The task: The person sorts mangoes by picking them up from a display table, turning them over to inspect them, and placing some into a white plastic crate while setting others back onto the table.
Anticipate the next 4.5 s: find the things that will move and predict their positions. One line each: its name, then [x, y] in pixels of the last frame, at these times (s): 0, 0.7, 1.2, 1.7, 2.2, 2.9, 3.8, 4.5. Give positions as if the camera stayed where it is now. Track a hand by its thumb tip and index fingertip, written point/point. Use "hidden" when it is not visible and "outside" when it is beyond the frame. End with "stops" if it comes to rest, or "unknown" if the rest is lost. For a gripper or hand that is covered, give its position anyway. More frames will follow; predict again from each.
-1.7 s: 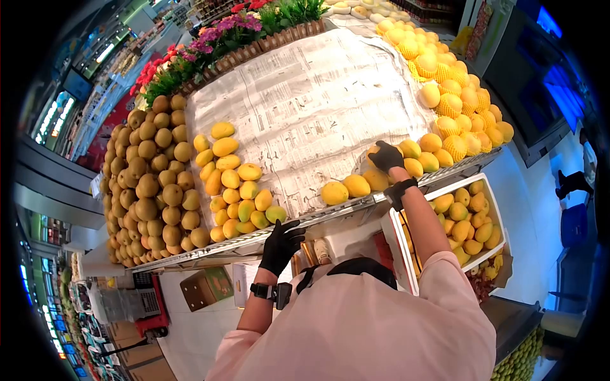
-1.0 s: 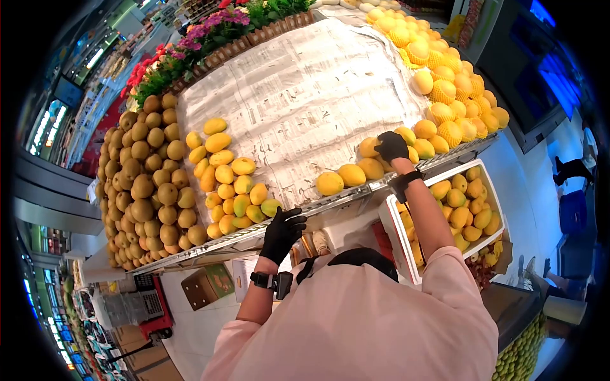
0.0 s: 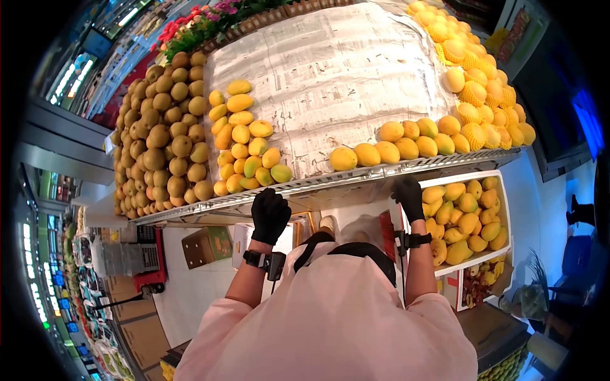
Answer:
greenish-yellow mango: [239, 88] [239, 88] [239, 88] [239, 88] [239, 88] [236, 89] [249, 107] [268, 133]
left hand: [267, 190]/[266, 204] [225, 168]/[225, 182] [223, 169]/[223, 179] [214, 173]/[215, 182] [211, 188]/[213, 195] [209, 195]/[211, 201] [227, 152]/[235, 142] [257, 143]/[266, 135]
right hand: [396, 178]/[394, 183] [368, 161]/[368, 161] [326, 135]/[325, 133] [274, 107]/[274, 100] [241, 93]/[243, 80] [234, 97]/[238, 83] [247, 118]/[250, 97] [281, 143]/[284, 126]

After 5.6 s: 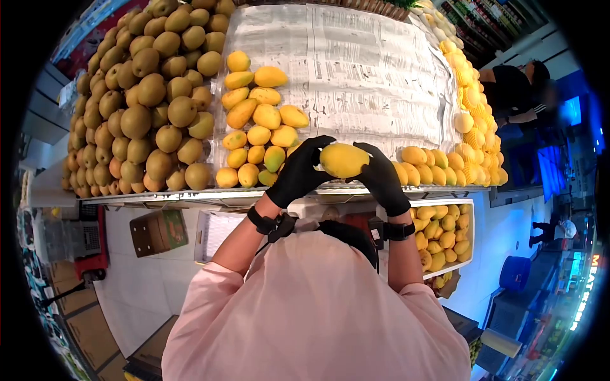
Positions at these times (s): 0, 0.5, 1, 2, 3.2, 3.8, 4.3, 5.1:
greenish-yellow mango: [344, 160] [323, 148] [347, 190] [393, 149] [401, 153] stops
left hand: [335, 177]/[331, 143] [312, 147]/[327, 152] [335, 184]/[332, 198] [309, 174]/[318, 181] [306, 165]/[305, 177] [276, 148]/[274, 158] [260, 157]/[261, 158] [237, 160]/[239, 162]
right hand: [358, 169]/[356, 146] [358, 164]/[353, 148] [350, 194]/[347, 176] [387, 147]/[396, 149] [433, 167]/[429, 171] [381, 149]/[376, 152] [327, 105]/[325, 108] [268, 86]/[269, 64]

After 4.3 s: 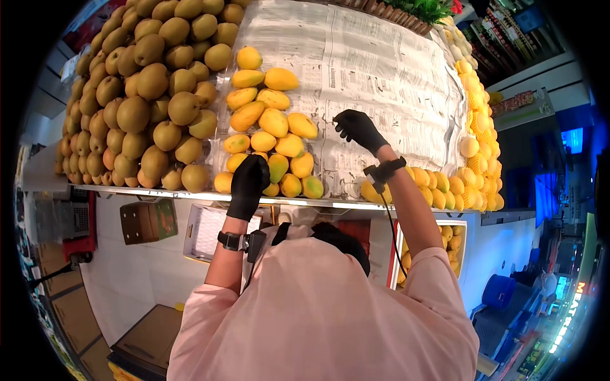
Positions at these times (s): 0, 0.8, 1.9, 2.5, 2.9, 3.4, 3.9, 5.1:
golden-yellow mango: [280, 79] [277, 78] [305, 132] [347, 158] [359, 186] [365, 177] [363, 202] [388, 172]
left hand: [264, 167]/[264, 170] [239, 168]/[241, 170] [293, 141]/[296, 134] [340, 170]/[338, 140] [341, 191]/[348, 152] [344, 184]/[345, 159] [350, 199]/[345, 192] [322, 193]/[326, 184]
right hand: [339, 119]/[336, 122] [279, 90]/[282, 65] [307, 152]/[306, 118] [370, 157]/[353, 152] [370, 195]/[372, 156] [384, 192]/[379, 167] [360, 208]/[364, 184] [383, 168]/[393, 166]

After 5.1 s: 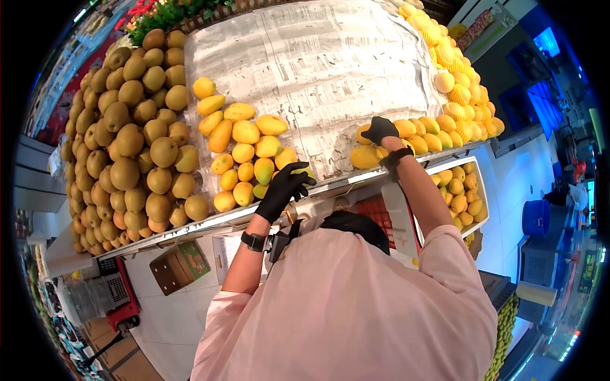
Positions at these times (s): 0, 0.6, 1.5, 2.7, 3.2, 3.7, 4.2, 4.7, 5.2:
yellow mango with dark blemish: [271, 125] [271, 125] [271, 125] [272, 118] [300, 115] [317, 150] [316, 156] [315, 167] [304, 151]
left hand: [305, 176]/[308, 167] [295, 172]/[301, 169] [243, 174]/[251, 181] [242, 182]/[251, 186] [265, 161]/[274, 162] [311, 162]/[304, 138] [319, 174]/[302, 140] [305, 174]/[300, 149] [293, 158]/[314, 158]
right hand: [364, 133]/[373, 128] [399, 127]/[404, 141] [333, 128]/[331, 128] [269, 120]/[276, 120] [303, 120]/[294, 118] [317, 168]/[321, 129] [338, 151]/[326, 146] [335, 174]/[325, 143] [335, 158]/[326, 140]

